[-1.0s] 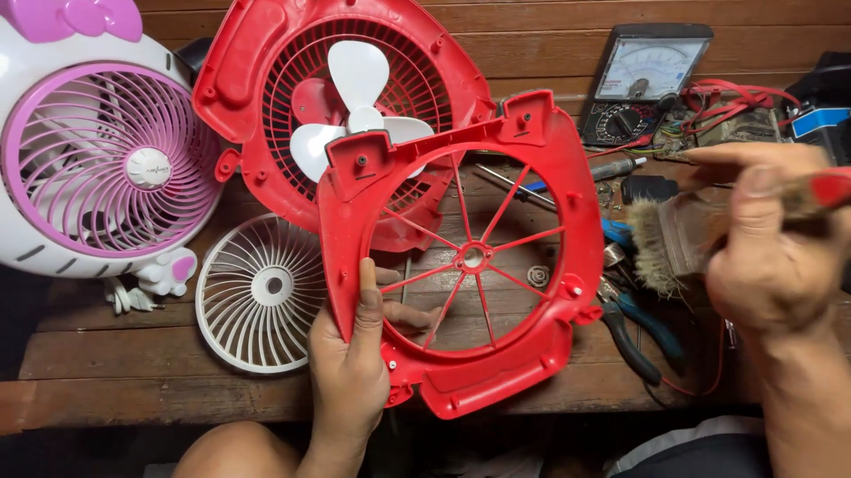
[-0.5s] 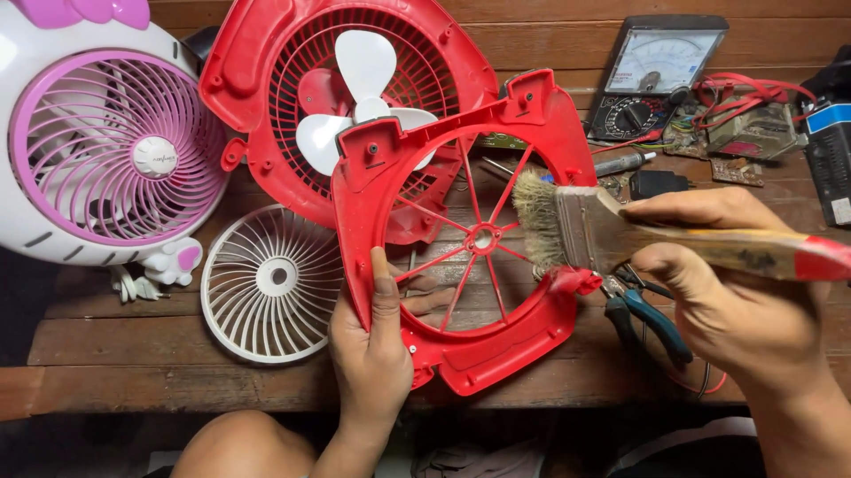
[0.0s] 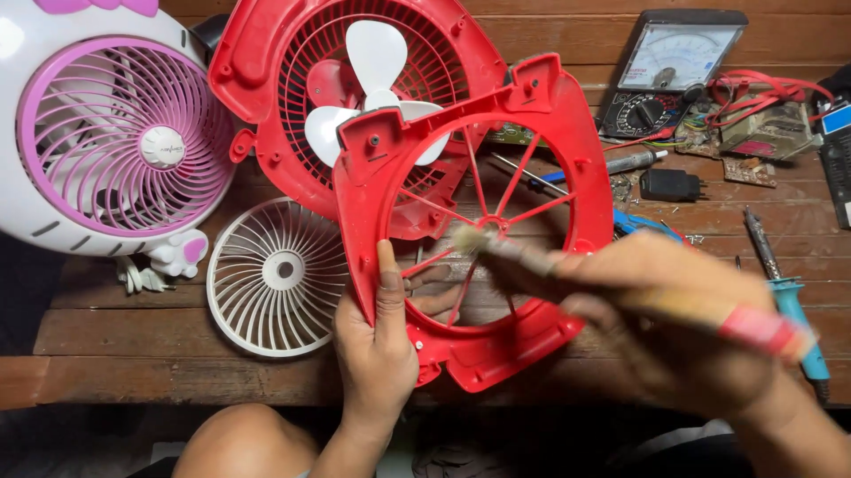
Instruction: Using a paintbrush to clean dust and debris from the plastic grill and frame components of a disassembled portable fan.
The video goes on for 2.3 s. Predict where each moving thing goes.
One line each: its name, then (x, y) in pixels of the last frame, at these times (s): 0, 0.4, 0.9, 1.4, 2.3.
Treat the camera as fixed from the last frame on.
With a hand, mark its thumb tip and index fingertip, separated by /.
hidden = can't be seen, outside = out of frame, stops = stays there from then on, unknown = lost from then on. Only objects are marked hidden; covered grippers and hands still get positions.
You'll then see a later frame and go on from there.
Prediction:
red spoked fan frame: (487, 228) (489, 234) (483, 224) (476, 213) (399, 181)
wooden paintbrush with red tip: (612, 285) (549, 358) (664, 286) (615, 288) (558, 343)
left hand: (391, 268)/(396, 240) (397, 273)/(405, 244) (405, 280)/(415, 264) (392, 279)/(414, 279) (323, 283)/(336, 268)
right hand: (587, 306)/(558, 278) (529, 369)/(512, 336) (647, 280)/(650, 255) (617, 295)/(587, 261) (523, 341)/(536, 318)

